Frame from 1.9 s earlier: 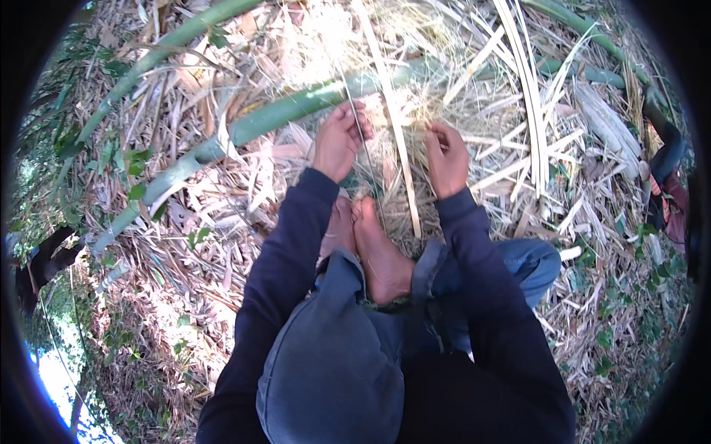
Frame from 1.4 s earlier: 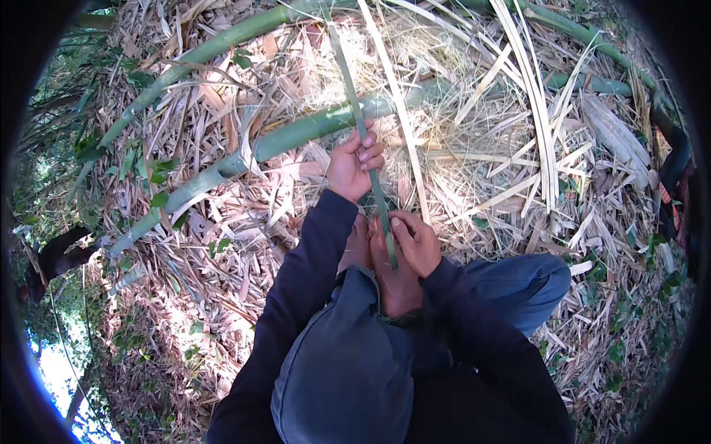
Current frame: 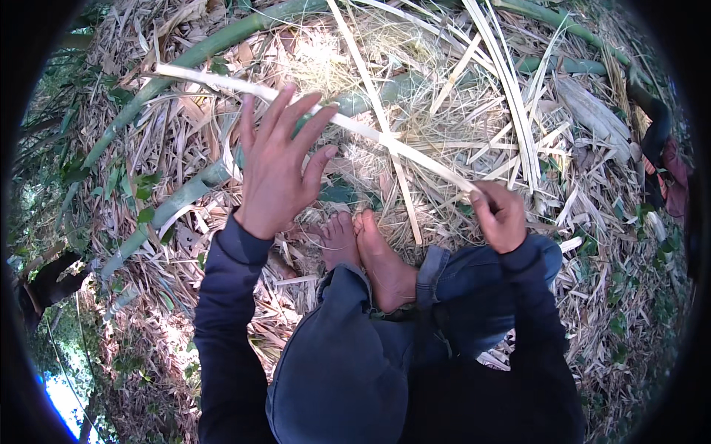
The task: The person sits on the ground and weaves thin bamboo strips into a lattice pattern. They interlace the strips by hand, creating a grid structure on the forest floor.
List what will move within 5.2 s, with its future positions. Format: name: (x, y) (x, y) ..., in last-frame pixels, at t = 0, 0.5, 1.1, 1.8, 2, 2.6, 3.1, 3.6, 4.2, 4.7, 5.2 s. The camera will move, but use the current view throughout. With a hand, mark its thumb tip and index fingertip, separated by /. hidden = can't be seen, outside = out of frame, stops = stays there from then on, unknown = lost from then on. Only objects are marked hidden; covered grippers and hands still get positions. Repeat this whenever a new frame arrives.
thin bamboo strip with green back: (333, 117) (359, 83) (513, 72) (475, 59) (421, 80) (408, 81) (405, 85) (404, 86) (387, 83) (406, 141) (368, 80)
thin pale bamboo strip: (378, 109) (378, 109) (391, 88) (292, 47) (301, 78) (310, 68) (344, 96) (346, 105) (338, 102) stops
left hand: (323, 140)/(327, 110) (319, 144)/(320, 130) (405, 134)/(417, 132) (272, 6)/(283, 5) (282, 47)/(291, 45) (293, 38)/(306, 34) (330, 71)/(341, 68) (335, 74)/(341, 73) (361, 78)/(369, 59) (404, 144)/(405, 137) (381, 92)/(380, 89)
right hand: (475, 195)/(473, 190) (465, 229)/(465, 235) (514, 218)/(508, 223) (480, 214)/(476, 217) (454, 217)/(451, 222) (445, 211)/(442, 217) (445, 211)/(442, 218) (445, 211)/(441, 217) (454, 216)/(451, 220) (620, 206)/(630, 193) (407, 172)/(401, 167)

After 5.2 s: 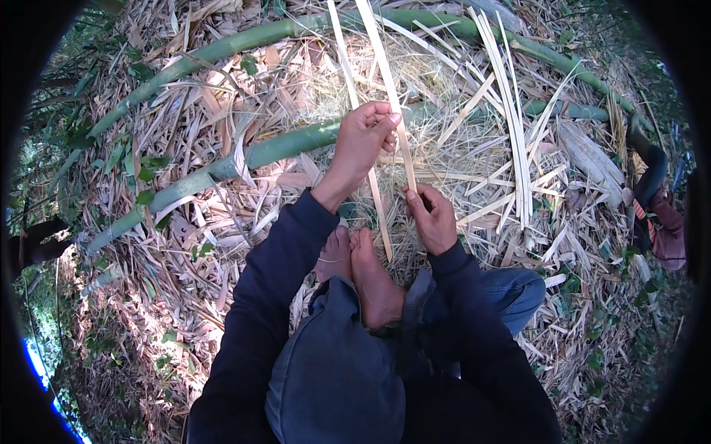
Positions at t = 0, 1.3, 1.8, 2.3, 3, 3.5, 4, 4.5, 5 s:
thin bamboo strip with green back: (394, 105) (378, 138) (374, 123) (380, 152) (380, 152) (380, 152) (380, 152) (378, 136) (381, 143)
thin pale bamboo strip: (358, 120) (362, 140) (358, 125) (360, 150) (360, 150) (360, 150) (364, 148) (363, 141) (366, 149)
left hand: (397, 117)/(396, 114) (371, 159)/(369, 160) (370, 160)/(370, 164) (324, 210)/(328, 201) (270, 312)/(343, 334) (296, 276)/(329, 279) (378, 192)/(370, 199) stops
right hand: (409, 195)/(403, 190) (390, 200)/(389, 199) (390, 201)/(390, 195) (420, 190)/(422, 184) (540, 392)/(535, 356) (518, 392)/(511, 364) (423, 214)/(424, 206) (393, 203)/(398, 206) (395, 202)/(398, 206)

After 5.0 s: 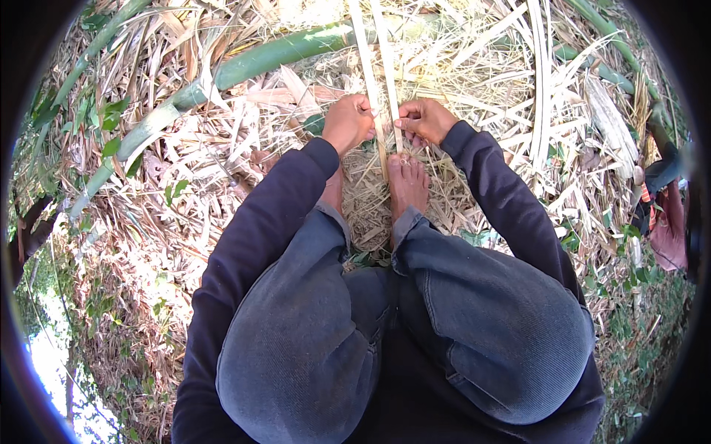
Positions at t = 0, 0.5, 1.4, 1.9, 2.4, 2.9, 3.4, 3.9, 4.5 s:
thin bamboo strip with green back: (386, 55) (386, 53) (389, 10) stops
thin pale bamboo strip: (366, 61) (367, 59) (369, 10) stops
thin bamboo strip with green back: hidden hidden (534, 32) (531, 25) outside (291, 32) (276, 15) (318, 91) outside
left hand: (373, 113)/(374, 117) (373, 114)/(373, 118) (276, 84)/(277, 87) (288, 113)/(292, 112) (303, 91)/(306, 90) (320, 73)/(332, 67) (285, 26)/(301, 26) (323, 94)/(327, 69) outside
right hand: (396, 124)/(399, 128) (397, 124)/(399, 127) (529, 103)/(535, 101) (544, 104)/(545, 106) (474, 117)/(468, 124) (363, 134)/(352, 150) (382, 132)/(380, 135) (503, 96)/(509, 91) (352, 145)/(339, 132)

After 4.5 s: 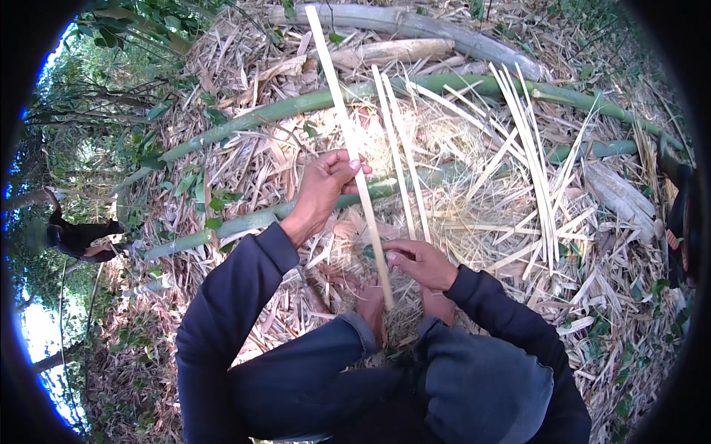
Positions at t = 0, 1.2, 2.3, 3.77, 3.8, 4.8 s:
thin bamboo strip with green back: (354, 155) (378, 148) (385, 150) (392, 175) (392, 176) (385, 187)
left hand: (358, 161)/(362, 160) (375, 168)/(374, 157) (379, 162)/(378, 141) (393, 176)/(404, 173) (392, 177)/(403, 174) (390, 204)/(391, 200)
right hand: (390, 257)/(384, 250) (480, 214)/(479, 206) (516, 194)/(520, 202) (423, 227)/(419, 214) (417, 238)/(412, 226) (407, 279)/(409, 280)

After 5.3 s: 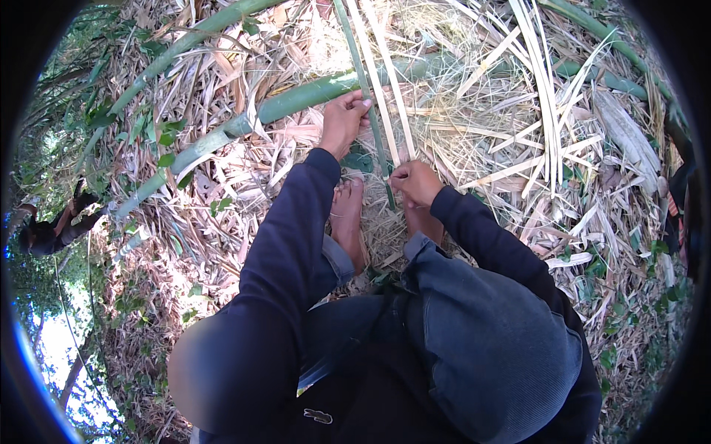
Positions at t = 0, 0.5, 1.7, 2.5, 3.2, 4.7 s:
thin bamboo strip with green back: (391, 72) (391, 72) (391, 72) (391, 72) (391, 77) (400, 41)
thin bamboo strip with green back: (366, 89) (364, 91) (346, 69) (347, 77) (357, 83) (369, 46)
left hand: (370, 103)/(372, 97) (367, 101)/(370, 96) (353, 102)/(357, 100) (357, 104)/(355, 110) (362, 99)/(355, 106) (371, 53)/(361, 54)
right hand: (391, 182)/(393, 189) (392, 180)/(396, 186) (374, 152)/(379, 149) (377, 150)/(380, 145) (379, 146)/(385, 144) (411, 102)/(411, 103)

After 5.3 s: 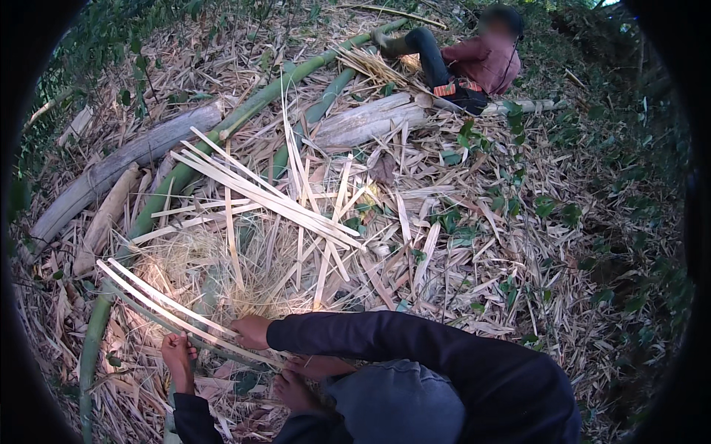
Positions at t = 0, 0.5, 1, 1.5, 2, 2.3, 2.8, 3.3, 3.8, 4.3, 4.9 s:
thin bamboo strip with green back: (200, 316) (206, 318) (216, 322) (220, 326) (209, 319) (211, 320) (209, 318) (186, 312) stops
thin bamboo strip with green back: (184, 334) (194, 337) (204, 341) (211, 343) (202, 338) (201, 335) (201, 336) (185, 334) (180, 329) (174, 327) (185, 332)
thin green bamboo strip: hidden hidden hidden hidden hidden hidden hidden (265, 200) (255, 184) (199, 240) (202, 301)
left hand: (181, 331)/(181, 339) (183, 328)/(184, 338) (187, 327)/(186, 335) (185, 328)/(184, 336) (187, 331)/(186, 334) (187, 329)/(187, 333) (188, 327)/(187, 333) (184, 335)/(182, 336) (181, 337)/(184, 337) (174, 326)/(176, 324) (199, 326)/(203, 326)
right hand: (239, 338)/(236, 332) (243, 333)/(245, 331) (246, 331)/(249, 329) (244, 343)/(247, 326) (249, 344)/(251, 328) (249, 343)/(252, 330) (251, 344)/(257, 333) (292, 253)/(292, 246) (323, 227)/(323, 226) (289, 288)/(291, 290) (284, 330)/(284, 329)

